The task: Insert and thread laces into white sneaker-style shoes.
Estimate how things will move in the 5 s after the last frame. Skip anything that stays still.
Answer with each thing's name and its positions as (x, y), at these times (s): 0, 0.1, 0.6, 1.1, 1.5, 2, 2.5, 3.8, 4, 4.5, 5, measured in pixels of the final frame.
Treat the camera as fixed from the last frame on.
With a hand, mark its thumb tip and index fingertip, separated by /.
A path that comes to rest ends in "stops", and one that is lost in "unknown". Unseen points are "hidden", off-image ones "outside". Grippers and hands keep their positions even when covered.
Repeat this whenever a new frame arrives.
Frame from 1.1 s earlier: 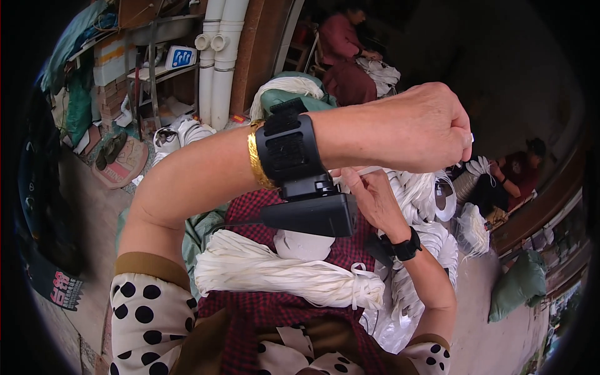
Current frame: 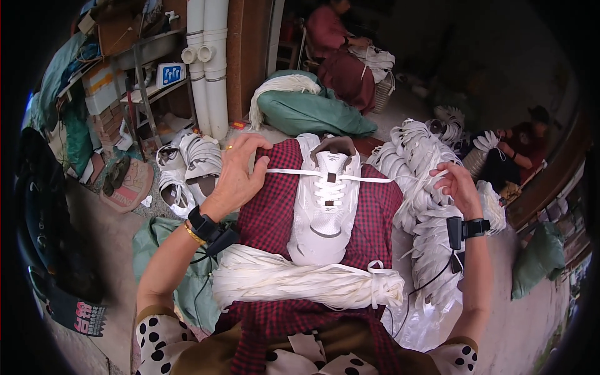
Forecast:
flat white shoelace: (329, 186) (332, 185) (328, 185) (333, 186) (344, 190) (327, 188) (327, 190) (327, 192) (328, 187) (324, 190) (322, 187)
left hand: (265, 161)/(267, 148) (280, 167)/(288, 151) (276, 175)/(283, 166) (109, 152)/(112, 143) (103, 141)/(103, 125) (303, 169)/(309, 164) (299, 169)/(302, 165) (305, 180)/(310, 170) (307, 166)/(319, 162) (326, 141)/(327, 138) (329, 156)/(326, 155)
right hand: (453, 164)/(446, 172) (438, 176)/(436, 178) (368, 188)/(369, 184) (489, 195)/(490, 192) (488, 180)/(488, 174) (353, 177)/(354, 176) (349, 180)/(352, 174) (320, 173)/(323, 163) (377, 148)/(374, 147) (348, 176)/(342, 154) (350, 188)/(355, 167)

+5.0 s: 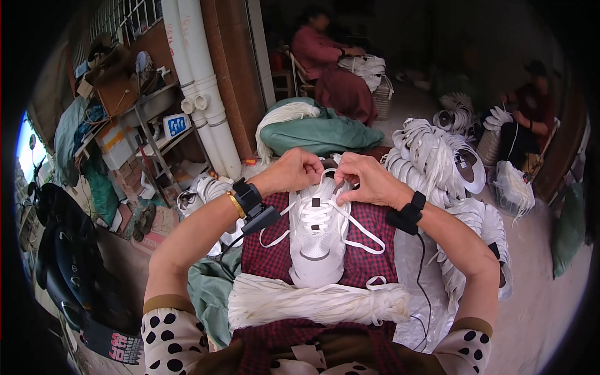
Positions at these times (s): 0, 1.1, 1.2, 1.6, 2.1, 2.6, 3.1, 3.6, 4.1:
left hand: (318, 179)/(316, 179) (216, 195)/(217, 189) (232, 197)/(236, 182) (288, 198)/(293, 183) (258, 197)/(262, 182) (220, 188)/(223, 178) (291, 188)/(297, 183) (292, 192)/(294, 188) (294, 192)/(301, 185)
right hand: (342, 206)/(343, 185) (418, 177)/(415, 180) (414, 184)/(410, 185) (360, 194)/(361, 192) (412, 179)/(414, 177) (431, 165)/(429, 159) (342, 187)/(344, 185) (340, 185)/(328, 181) (326, 177)/(318, 173)

